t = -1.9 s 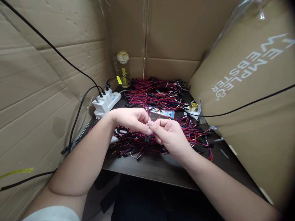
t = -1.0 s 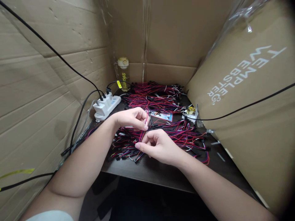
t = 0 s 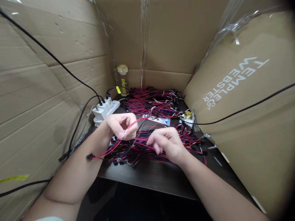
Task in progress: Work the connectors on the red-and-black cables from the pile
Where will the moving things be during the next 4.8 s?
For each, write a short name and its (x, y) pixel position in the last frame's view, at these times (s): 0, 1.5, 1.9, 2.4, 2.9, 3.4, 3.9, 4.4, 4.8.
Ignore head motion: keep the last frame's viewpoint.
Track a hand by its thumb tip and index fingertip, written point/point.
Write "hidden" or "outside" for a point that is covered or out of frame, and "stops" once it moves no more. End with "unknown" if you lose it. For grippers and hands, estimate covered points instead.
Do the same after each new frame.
red-and-black cable harness with connectors: (127, 130) (153, 141) (158, 143) (159, 143) (159, 140) (156, 133) (153, 139) stops
left hand: (122, 139)/(122, 135) (157, 144)/(149, 142) (160, 137)/(156, 138) (162, 138)/(155, 138) (165, 135)/(152, 134) (165, 131)/(151, 129) (158, 116)/(152, 120) (162, 121)/(151, 124) (162, 128)/(152, 125)
right hand: (149, 132)/(147, 144) (169, 111)/(159, 121) (167, 112)/(157, 121) (169, 110)/(155, 118) (162, 114)/(154, 118) (157, 122)/(152, 119) (151, 127)/(154, 119) (153, 127)/(156, 119) (156, 127)/(156, 121)

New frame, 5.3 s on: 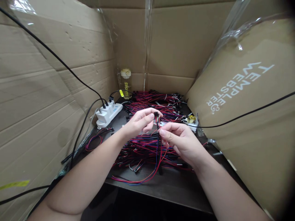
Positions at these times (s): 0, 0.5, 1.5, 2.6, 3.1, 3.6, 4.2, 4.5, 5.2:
red-and-black cable harness with connectors: (159, 146) (154, 149) (152, 155) (153, 155) (155, 157) (156, 158) (154, 158) (158, 161) (164, 171)
left hand: (157, 115)/(162, 118) (157, 116)/(152, 124) (157, 126)/(149, 135) (158, 127)/(149, 139) (155, 135)/(150, 141) (155, 140)/(150, 141) (153, 140)/(147, 142) (153, 140)/(150, 143) (128, 148)/(128, 148)
right hand: (159, 132)/(160, 136) (154, 151)/(157, 147) (158, 144)/(160, 148) (161, 145)/(165, 151) (162, 145)/(166, 152) (162, 146)/(168, 148) (156, 145)/(159, 147) (154, 144)/(155, 143) (129, 147)/(126, 146)

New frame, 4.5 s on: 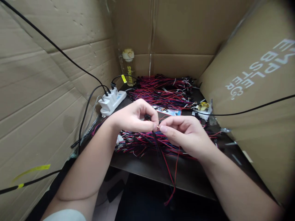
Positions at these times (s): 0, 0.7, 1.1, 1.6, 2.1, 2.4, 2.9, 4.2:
red-and-black cable harness with connectors: (161, 150) (168, 160) (165, 157) (131, 137) (132, 138) (131, 140) (132, 140) (141, 146)
left hand: (156, 129)/(153, 132) (130, 136)/(131, 136) (130, 131)/(131, 133) (130, 136)/(131, 136) (130, 141)/(131, 141) (130, 143)/(132, 141) (130, 141)/(130, 146) (129, 138)/(132, 143)
right hand: (157, 133)/(158, 132) (132, 135)/(129, 134) (132, 131)/(130, 130) (133, 134)/(131, 134) (133, 139)/(132, 140) (133, 138)/(132, 140) (133, 136)/(132, 137) (135, 136)/(133, 135)

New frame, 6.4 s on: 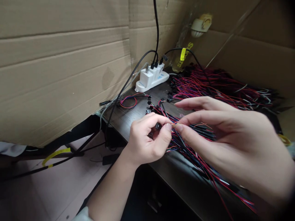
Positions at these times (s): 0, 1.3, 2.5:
right hand: (182, 126)/(179, 128) (180, 126)/(177, 130) (177, 127)/(177, 137)

